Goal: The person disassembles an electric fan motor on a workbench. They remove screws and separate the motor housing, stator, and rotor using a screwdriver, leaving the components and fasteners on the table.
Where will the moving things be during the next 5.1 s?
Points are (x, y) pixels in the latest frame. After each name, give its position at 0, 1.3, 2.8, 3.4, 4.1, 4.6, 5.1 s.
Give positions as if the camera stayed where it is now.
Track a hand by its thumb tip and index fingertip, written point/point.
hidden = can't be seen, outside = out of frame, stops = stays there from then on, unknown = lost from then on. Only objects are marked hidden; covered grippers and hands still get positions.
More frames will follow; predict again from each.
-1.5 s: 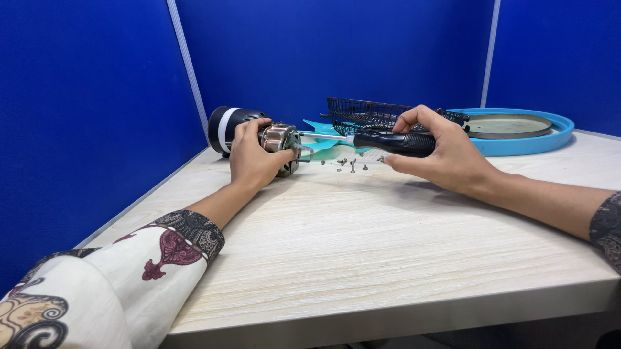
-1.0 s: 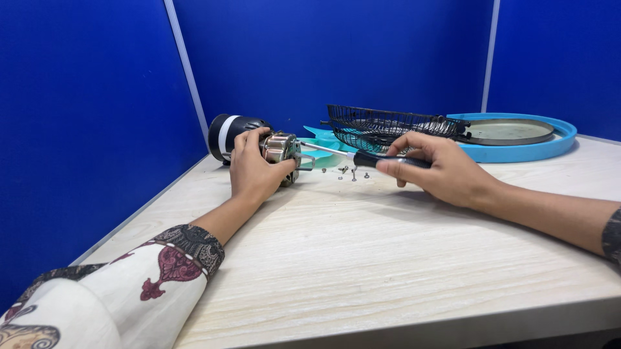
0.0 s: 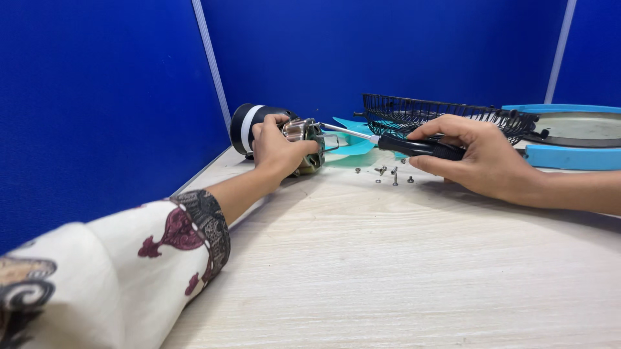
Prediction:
right hand: (413, 164)/(412, 141) (430, 138)/(429, 130) (426, 168)/(422, 138) (430, 149)/(436, 122) (424, 155)/(425, 144) (430, 150)/(430, 139) (432, 142)/(426, 134)

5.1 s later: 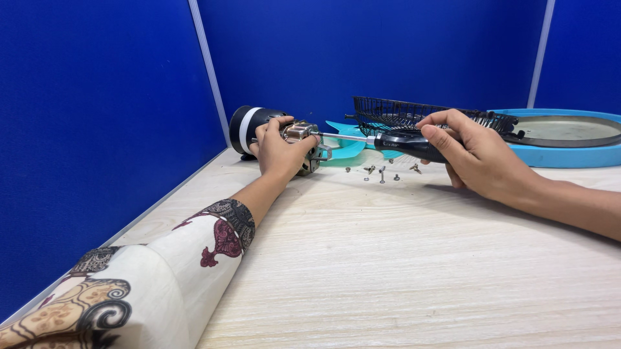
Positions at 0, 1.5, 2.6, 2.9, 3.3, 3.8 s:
right hand: (428, 137)/(423, 130) (413, 154)/(410, 126) (412, 150)/(412, 140) (418, 169)/(419, 141) (412, 171)/(409, 145) (418, 167)/(416, 141)

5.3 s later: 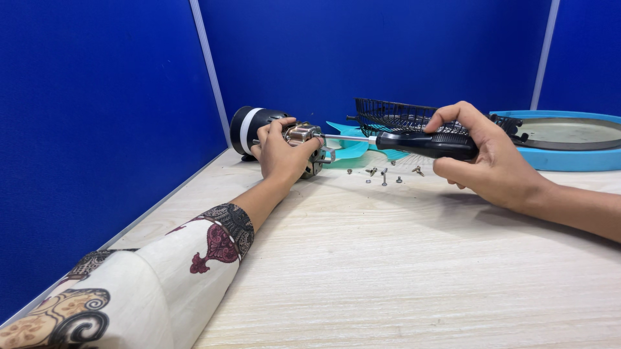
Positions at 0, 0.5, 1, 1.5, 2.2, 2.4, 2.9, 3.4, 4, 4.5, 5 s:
black-handled screwdriver: (395, 142) (397, 135) (397, 139) (393, 144) (391, 151) (389, 157) (393, 143) (392, 143) (392, 146) (395, 142) (397, 136)
right hand: (432, 162)/(428, 132) (434, 145)/(433, 114) (429, 150)/(436, 117) (432, 148)/(420, 139) (420, 148)/(419, 150) (420, 191)/(418, 154) (420, 154)/(425, 129) (421, 150)/(425, 139) (419, 154)/(417, 138) (425, 139)/(428, 127) (429, 143)/(431, 144)

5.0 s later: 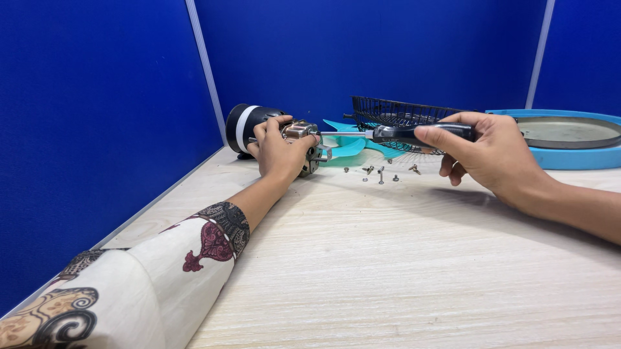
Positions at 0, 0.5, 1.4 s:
right hand: (426, 141)/(428, 142) (428, 132)/(433, 118) (420, 160)/(429, 133)

